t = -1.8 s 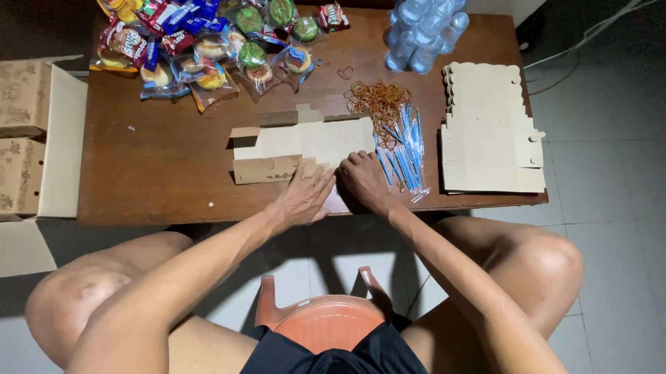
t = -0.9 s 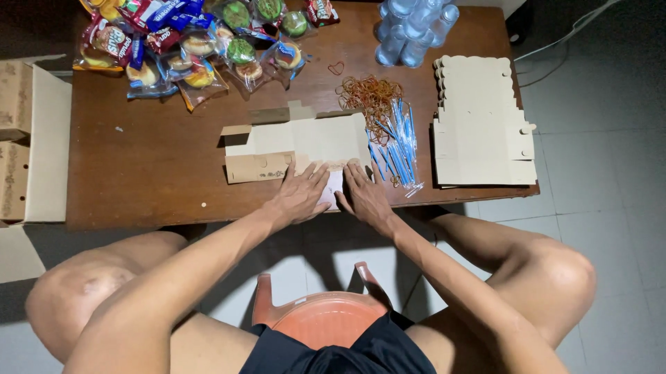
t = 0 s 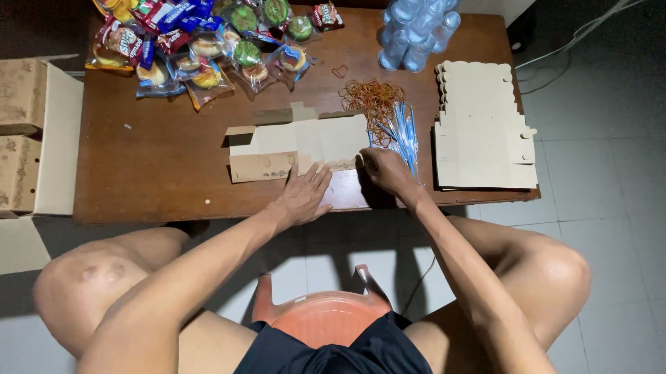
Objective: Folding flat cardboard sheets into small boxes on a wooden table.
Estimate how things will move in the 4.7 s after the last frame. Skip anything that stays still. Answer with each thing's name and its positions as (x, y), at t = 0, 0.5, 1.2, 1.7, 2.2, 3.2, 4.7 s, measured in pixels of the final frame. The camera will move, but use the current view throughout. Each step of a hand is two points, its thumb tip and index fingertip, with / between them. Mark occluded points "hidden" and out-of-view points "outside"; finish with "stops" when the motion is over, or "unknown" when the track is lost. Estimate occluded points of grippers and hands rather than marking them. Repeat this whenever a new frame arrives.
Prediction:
brown cardboard box blank: (301, 144) (300, 143) (307, 142) (302, 143) (299, 150) (319, 121) (325, 137)
left hand: (331, 207)/(331, 174) (331, 206)/(331, 174) (316, 179)/(309, 166) (250, 157)/(247, 142) (249, 155)/(239, 153) (295, 157)/(286, 168) (313, 190)/(302, 183)
right hand: (367, 167)/(361, 158) (361, 169)/(363, 173) (364, 199)/(360, 182) (367, 164)/(361, 154) (362, 166)/(359, 164) (357, 117)/(354, 100) (323, 214)/(319, 176)

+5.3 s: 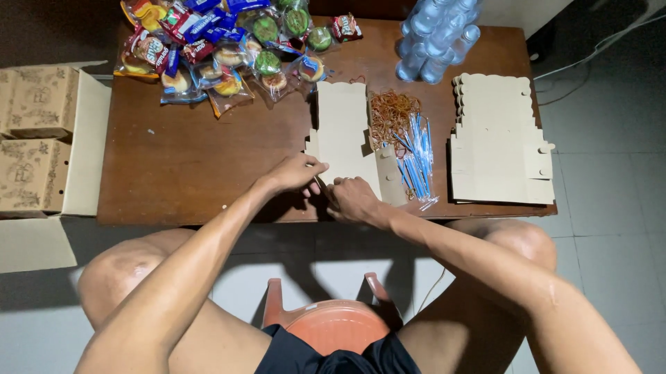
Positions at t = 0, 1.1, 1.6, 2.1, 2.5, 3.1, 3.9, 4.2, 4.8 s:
brown cardboard box blank: (344, 149) (343, 141) stops
left hand: (327, 167)/(324, 173) (324, 175)/(318, 183) (324, 169)/(320, 174) (325, 169)/(321, 174) (324, 168)/(320, 174) (327, 159)/(324, 165) (325, 161)/(325, 159) (323, 159)/(326, 160) (317, 174)/(318, 174)
right hand: (329, 209)/(336, 198) (328, 183)/(333, 175) (326, 179)/(329, 173) (326, 176)/(327, 171) (327, 177)/(328, 171) (328, 162)/(330, 156) (329, 164)/(331, 157) (331, 164)/(327, 161) (326, 172)/(320, 168)

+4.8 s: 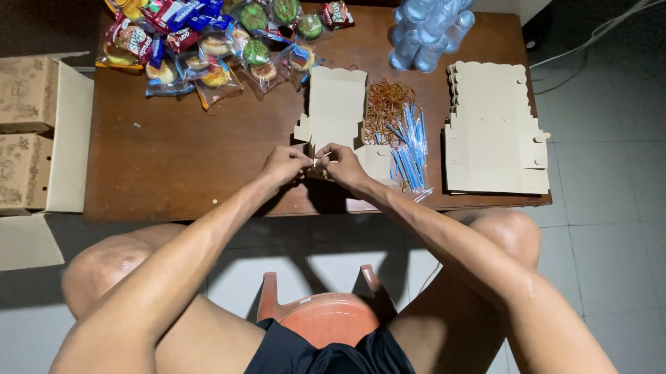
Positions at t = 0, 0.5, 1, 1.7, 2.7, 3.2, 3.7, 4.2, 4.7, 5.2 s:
brown cardboard box blank: (335, 126) (337, 125) (337, 126) (324, 138) (313, 133) (307, 134) (308, 134) (309, 132) stops
left hand: (309, 165)/(310, 164) (306, 163)/(309, 166) (309, 162)/(303, 168) (295, 173)/(284, 180) (342, 199)/(336, 183) (337, 177)/(325, 183) (332, 177)/(322, 183) (342, 186)/(336, 184) (335, 171)/(335, 175) (335, 174)/(333, 167)
right hand: (318, 162)/(312, 158) (316, 167)/(310, 163) (317, 167)/(315, 166) (351, 195)/(350, 180) (355, 185)/(356, 184) (353, 182)/(359, 172) (346, 180)/(349, 171) (347, 173)/(347, 164) (341, 171)/(346, 159) (337, 168)/(342, 159)

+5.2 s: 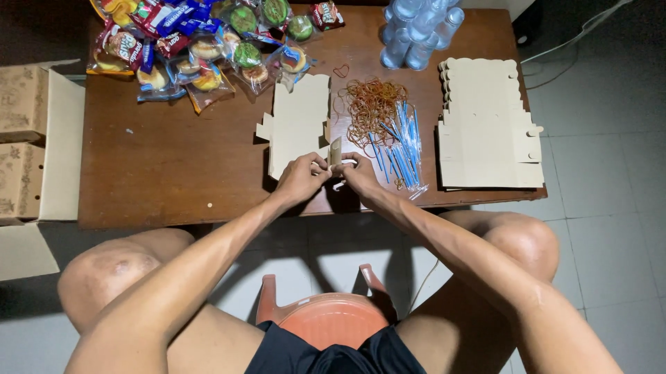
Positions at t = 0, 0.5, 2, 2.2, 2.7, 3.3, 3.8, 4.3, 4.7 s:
left hand: (329, 175)/(326, 168) (329, 177)/(327, 169) (328, 180)/(327, 167) (329, 180)/(328, 167) (327, 179)/(327, 169) (321, 169)/(327, 167) (320, 175)/(329, 177) (312, 151)/(311, 143) (284, 135)/(265, 133)
right hand: (331, 169)/(336, 160) (332, 169)/(336, 161) (334, 169)/(335, 163) (332, 169)/(332, 164) (331, 171)/(333, 165) (330, 162)/(330, 168) (326, 171)/(334, 176) (332, 172)/(337, 176) (337, 177)/(344, 182)

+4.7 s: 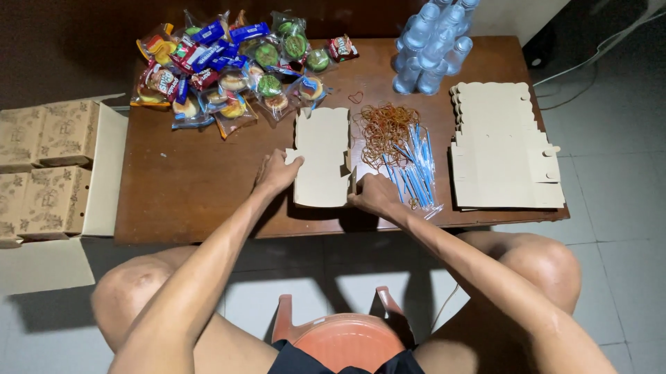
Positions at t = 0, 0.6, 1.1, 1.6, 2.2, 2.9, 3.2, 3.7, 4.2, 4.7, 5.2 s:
brown cardboard box blank: (323, 158) (321, 158) (324, 158) (327, 160) (328, 161) (325, 153) (330, 154) (340, 154) (345, 158) (352, 158) (352, 159)
left hand: (302, 158)/(284, 156) (293, 160)/(295, 160) (297, 161)/(298, 164) (306, 163)/(305, 167) (302, 178)/(299, 179) (305, 185)/(302, 187) (301, 181)/(304, 183) (314, 179)/(310, 177) (318, 175)/(318, 178) (325, 171)/(323, 176) (323, 171)/(320, 175)
right hand: (353, 198)/(359, 202) (305, 213)/(309, 190) (312, 208)/(305, 205) (308, 214)/(304, 208) (305, 209)/(313, 201) (314, 176)/(314, 172) (317, 175)/(306, 167) (320, 174)/(319, 168) stops

